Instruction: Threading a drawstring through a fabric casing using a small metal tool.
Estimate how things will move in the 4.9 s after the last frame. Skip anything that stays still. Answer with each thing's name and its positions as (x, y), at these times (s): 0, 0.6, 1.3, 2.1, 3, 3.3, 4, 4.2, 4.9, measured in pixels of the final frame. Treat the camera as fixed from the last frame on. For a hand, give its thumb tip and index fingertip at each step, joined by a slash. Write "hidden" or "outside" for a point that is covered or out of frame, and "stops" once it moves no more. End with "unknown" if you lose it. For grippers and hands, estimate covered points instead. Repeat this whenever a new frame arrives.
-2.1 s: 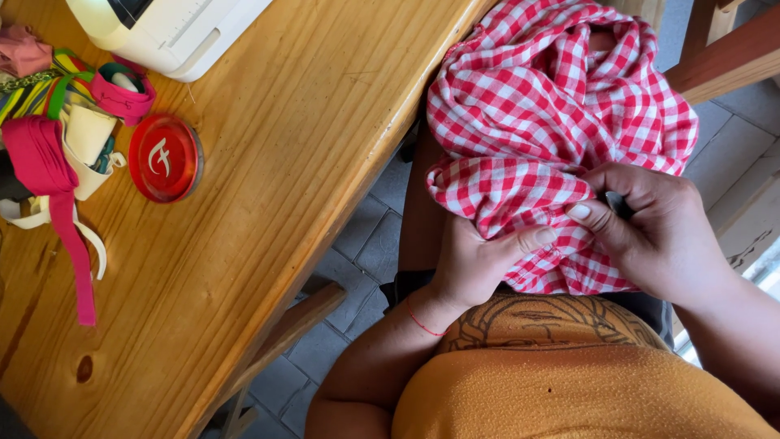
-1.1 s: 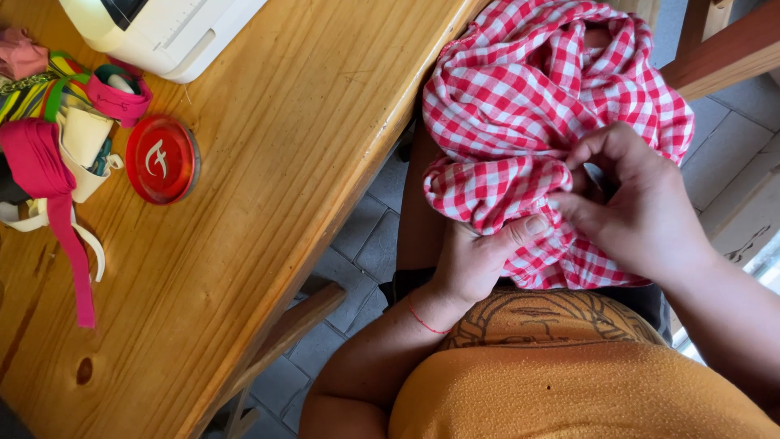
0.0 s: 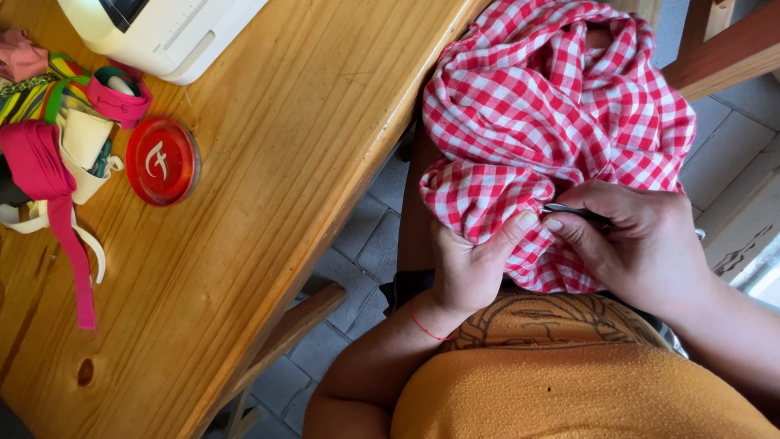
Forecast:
small metal snips: (586, 216) (585, 216) (581, 217) (567, 217) (586, 219) (585, 218) (584, 218) (596, 210) (585, 218)
left hand: (529, 211)/(520, 186) (531, 213)/(522, 192) (533, 214)/(528, 188) (539, 219)/(525, 192) (528, 218)/(525, 203) (529, 218)/(525, 199) (532, 218)/(520, 195) stops
right hand: (550, 225)/(552, 212) (548, 223)/(552, 213) (551, 230)/(559, 207) (551, 233)/(560, 219) (552, 233)/(557, 213) (551, 232)/(555, 214) (553, 227)/(558, 212) (563, 218)/(571, 205) (549, 228)/(556, 212)

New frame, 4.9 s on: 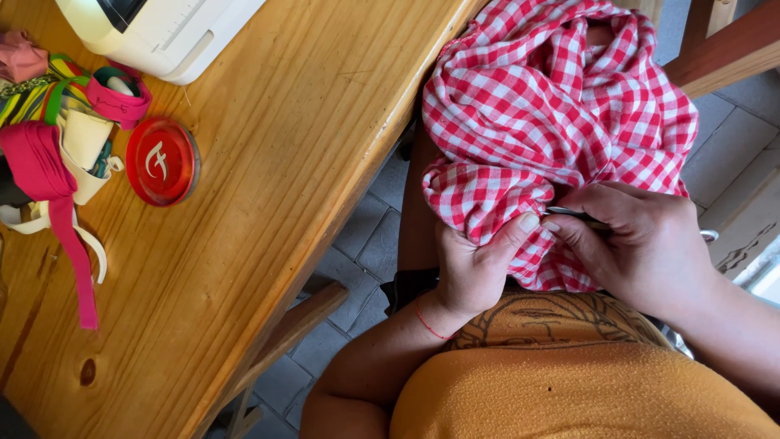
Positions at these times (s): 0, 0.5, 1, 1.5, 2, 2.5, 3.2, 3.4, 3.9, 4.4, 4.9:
right hand: (550, 227)/(557, 210) (550, 224)/(555, 212) (551, 225)/(559, 210) (549, 225)/(558, 211) (547, 224)/(557, 211) (547, 224)/(561, 210) (548, 226)/(561, 213) (548, 227)/(560, 213) (546, 224)/(560, 212) (547, 225)/(562, 212) (561, 223)/(572, 205)

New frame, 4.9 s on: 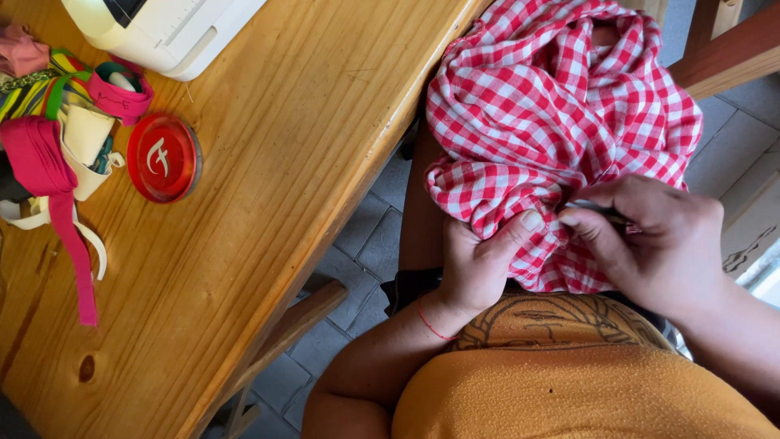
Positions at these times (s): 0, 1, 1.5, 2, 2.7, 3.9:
small metal snips: (600, 211) (620, 205) (658, 183) (619, 220) (621, 211) (624, 195)
left hand: (533, 215)/(530, 202) (542, 219)/(536, 197) (534, 221)/(517, 176) (550, 228)/(539, 190) (548, 227)/(540, 197) (537, 222)/(536, 189)
right hand: (565, 225)/(576, 206) (572, 227)/(586, 219) (601, 204)/(603, 189) (566, 236)/(563, 221) (568, 231)/(573, 218) (569, 216)/(575, 198)

